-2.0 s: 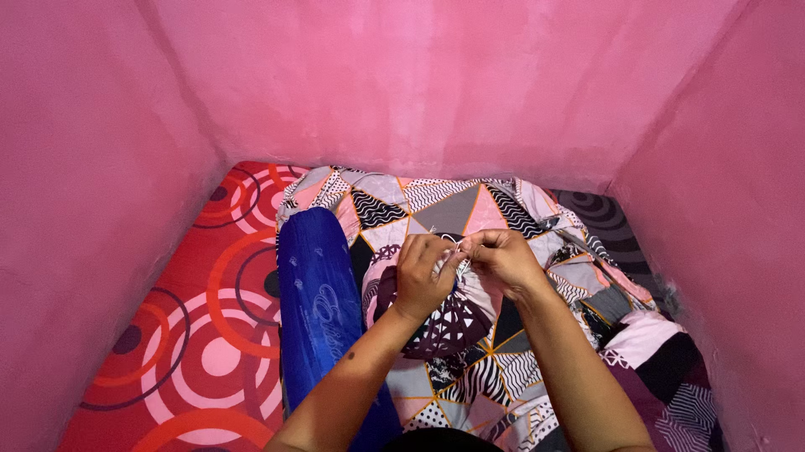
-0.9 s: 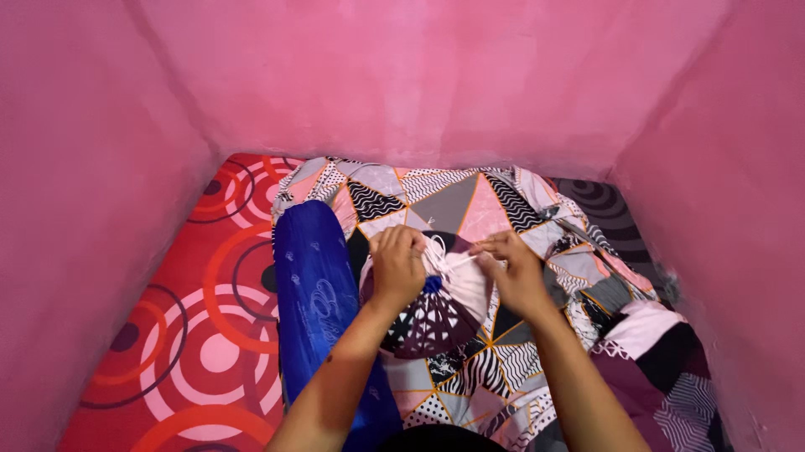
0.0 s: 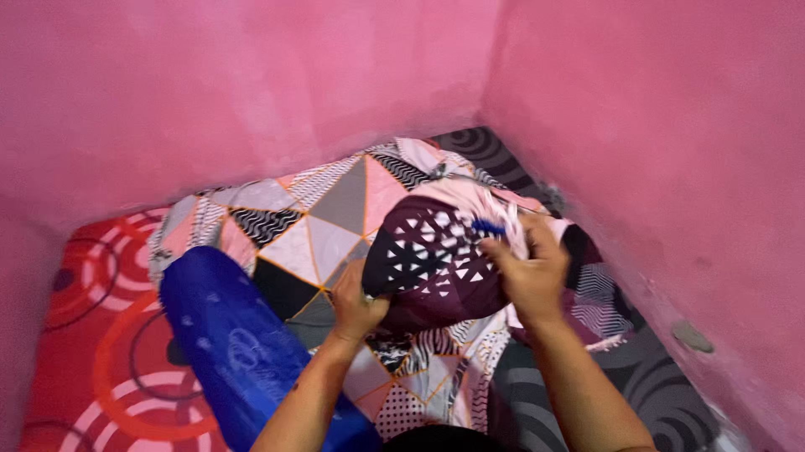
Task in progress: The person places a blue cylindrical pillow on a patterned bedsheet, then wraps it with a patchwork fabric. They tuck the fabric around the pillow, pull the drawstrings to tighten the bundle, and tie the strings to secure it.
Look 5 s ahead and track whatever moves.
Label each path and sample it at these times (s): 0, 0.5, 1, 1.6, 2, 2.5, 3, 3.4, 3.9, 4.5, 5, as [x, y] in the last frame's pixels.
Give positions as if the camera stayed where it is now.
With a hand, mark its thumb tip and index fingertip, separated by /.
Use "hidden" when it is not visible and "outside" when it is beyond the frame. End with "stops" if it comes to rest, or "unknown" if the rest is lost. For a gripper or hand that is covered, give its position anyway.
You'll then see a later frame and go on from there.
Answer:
bolster in maroon patchwork cover: [438, 266] [464, 334] [526, 323] outside [734, 451] stops
blue cylindrical pillow: [249, 358] [249, 358] [249, 358] [249, 358] [249, 358] [249, 358] [249, 358] [283, 343] [319, 290] [330, 283] [330, 280]
loose maroon patchwork fabric: [585, 289] [585, 289] [585, 289] [585, 289] [585, 289] [585, 289] [585, 289] [585, 289] [585, 289] [585, 289] [582, 258]
left hand: [387, 285]/[375, 262] [414, 306]/[394, 294] [485, 313]/[475, 282] outside [671, 421]/[683, 405] [465, 305]/[477, 301] [364, 359]/[332, 361] [321, 402]/[317, 421] [351, 290]/[349, 304] [406, 349]/[398, 320] [413, 352]/[404, 317]
right hand: [487, 243]/[506, 221] [498, 350]/[512, 308] [550, 380]/[590, 349] outside [700, 404]/[665, 387] [472, 297]/[461, 299] [367, 358]/[366, 362] [355, 417]/[364, 406] [371, 330]/[379, 279] [469, 339]/[473, 321] [537, 311]/[542, 305]

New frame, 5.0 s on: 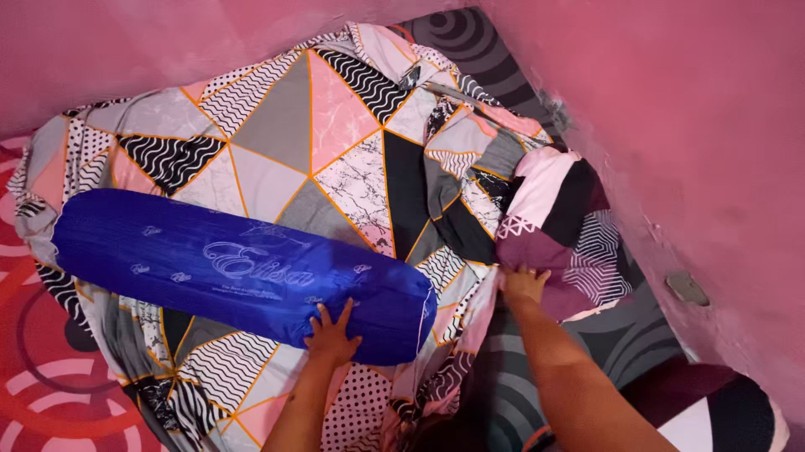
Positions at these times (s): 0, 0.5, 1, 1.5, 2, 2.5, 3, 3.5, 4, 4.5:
blue cylindrical pillow: [245, 274] [244, 276] [237, 274] [240, 273] [242, 271] [240, 272] [261, 283] stops
pink and grey geometric pillow cover: [463, 169] [463, 169] [463, 169] [462, 180] [554, 152] [436, 223] [360, 302] [320, 313] [276, 379] [254, 387]
loose maroon patchwork fabric: [562, 236] [512, 243] [546, 247] [550, 272] stops
left hand: [363, 339]/[350, 298] [364, 339]/[351, 299] [365, 339]/[352, 299] [366, 335]/[355, 296] [369, 333]/[357, 293] [367, 323]/[349, 299] [355, 349]/[357, 339] [270, 355]/[265, 345] [257, 369]/[260, 360] [253, 378]/[249, 374]
right hand: [504, 274]/[509, 264] [428, 287]/[427, 275] [521, 294]/[530, 280] [458, 255]/[461, 250] [620, 201]/[625, 196] [412, 299]/[397, 304] [368, 340]/[362, 337] [342, 301]/[334, 281] [302, 331]/[293, 341] [259, 361]/[251, 366]

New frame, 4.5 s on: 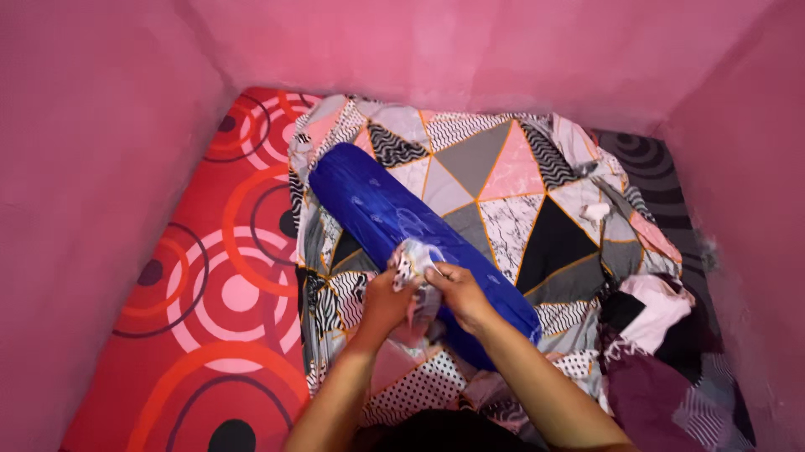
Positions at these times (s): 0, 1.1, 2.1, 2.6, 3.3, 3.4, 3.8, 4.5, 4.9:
blue cylindrical pillow: [421, 241] [423, 248] [382, 234] [375, 228] [411, 278] [413, 277] [419, 302] [483, 341] [470, 337]
pink and grey geometric pillow cover: [415, 286] [360, 289] [388, 330] [360, 331] [418, 371] [412, 369] [380, 359] [387, 349] [378, 351]
left hand: [419, 280]/[409, 280] [293, 263]/[305, 260] [391, 304]/[375, 262] [355, 237]/[358, 243] [418, 331]/[417, 331] [393, 326]/[395, 324] [349, 312]/[355, 313] [366, 320]/[367, 325] [350, 318]/[354, 321]
right hand: [429, 271]/[420, 273] [506, 334]/[503, 338] [386, 268]/[396, 278] [462, 217]/[455, 222] [443, 345]/[472, 311] [444, 342]/[473, 312] [464, 340]/[462, 319] [449, 317]/[471, 274] [454, 298]/[455, 287]

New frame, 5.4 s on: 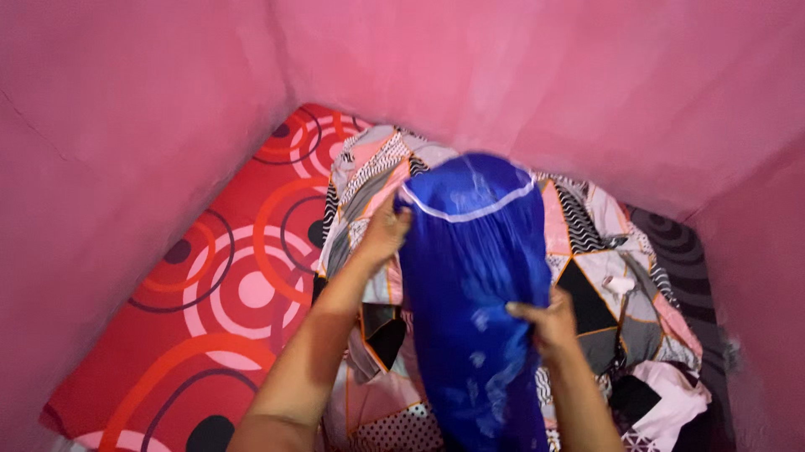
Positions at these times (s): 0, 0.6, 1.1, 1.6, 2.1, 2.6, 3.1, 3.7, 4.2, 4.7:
blue cylindrical pillow: [475, 314] [482, 345] [446, 375] [442, 390] [439, 403] stops
pink and grey geometric pillow cover: [375, 308] [403, 314] [368, 313] [364, 296] [414, 315] [432, 281] [446, 285] [426, 287] [431, 289] [447, 295]
left hand: [410, 209]/[410, 192] [465, 260]/[457, 277] [417, 269]/[406, 259] [351, 248]/[344, 240] [450, 301]/[438, 291] [393, 282]/[390, 267] [404, 276]/[408, 265] [388, 275]/[394, 272] [393, 278]/[396, 275] [434, 319]/[414, 296]
right hand: [508, 309]/[513, 284] [531, 324]/[546, 218] [470, 338]/[478, 324] [461, 373]/[466, 355] [480, 317]/[477, 288] [469, 271]/[468, 259] [474, 267]/[469, 267] [451, 293]/[452, 284] [464, 280]/[459, 276] [481, 260]/[473, 263]

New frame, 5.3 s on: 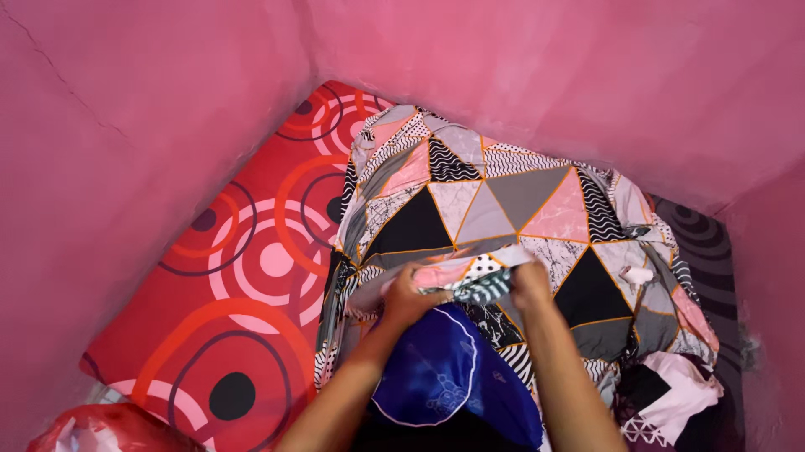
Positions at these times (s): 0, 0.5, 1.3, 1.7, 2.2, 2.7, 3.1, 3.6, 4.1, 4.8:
blue cylindrical pillow: [444, 380] [444, 380] [444, 380] [444, 380] [444, 380] [443, 385] [450, 358] [443, 355] [445, 363] [453, 361]
pink and grey geometric pillow cover: [463, 276] [441, 278] [443, 279] [462, 279] [454, 280] [422, 310] [450, 253] [447, 262] [449, 277] [448, 269]
left hand: [443, 296]/[426, 277] [413, 270]/[423, 269] [417, 270]/[427, 265] [424, 280]/[430, 275] [426, 280]/[435, 272] [392, 352]/[385, 307] [417, 244]/[403, 231] [427, 264]/[422, 252] [407, 276]/[413, 263] [425, 292]/[418, 269]
right hand: [504, 249]/[499, 248] [467, 297]/[466, 286] [480, 279]/[481, 270] [494, 256]/[481, 253] [488, 275]/[484, 272] [460, 315]/[455, 309] [458, 280]/[458, 269] [451, 280]/[476, 258] [465, 303]/[482, 286] [473, 297]/[482, 269]

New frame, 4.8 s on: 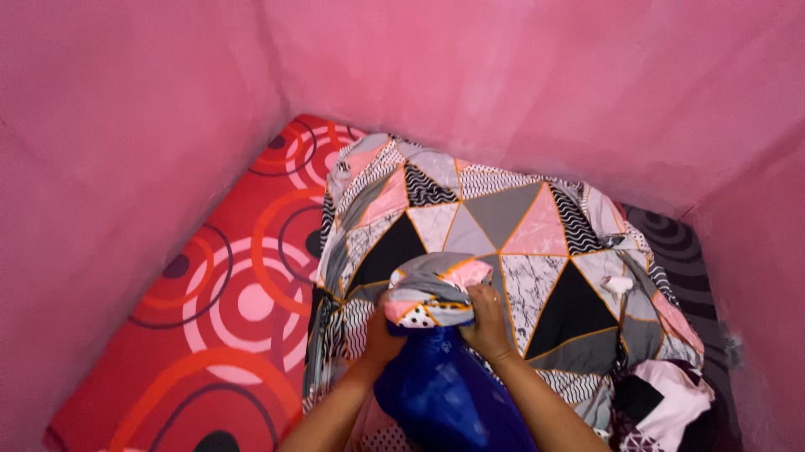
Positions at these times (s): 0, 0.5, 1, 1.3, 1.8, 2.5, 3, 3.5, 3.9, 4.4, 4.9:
blue cylindrical pillow: [443, 389] [434, 336] [426, 348] [428, 351] [428, 349] [432, 345] [427, 355] [429, 368] [431, 381] [419, 392] hidden
pink and grey geometric pillow cover: [434, 291] [435, 187] [437, 231] [443, 241] [438, 236] [441, 245] [438, 258] [451, 265] [459, 278] [458, 273] hidden
left hand: [413, 317]/[404, 294] [380, 248]/[375, 214] [386, 293]/[390, 267] [397, 309]/[389, 276] [390, 307]/[384, 273] [363, 298]/[361, 268] [373, 290]/[367, 263] [406, 285]/[398, 259] [421, 276]/[414, 263] [411, 271]/[409, 258] unknown
right hand: [461, 318]/[467, 289] [506, 235]/[498, 174] [508, 224]/[519, 207] [532, 237]/[537, 217] [507, 224]/[507, 211] [511, 295]/[500, 246] [507, 322]/[520, 292] [501, 296]/[512, 273] [493, 330]/[484, 308] [448, 326]/[460, 320] [503, 329]/[501, 312]

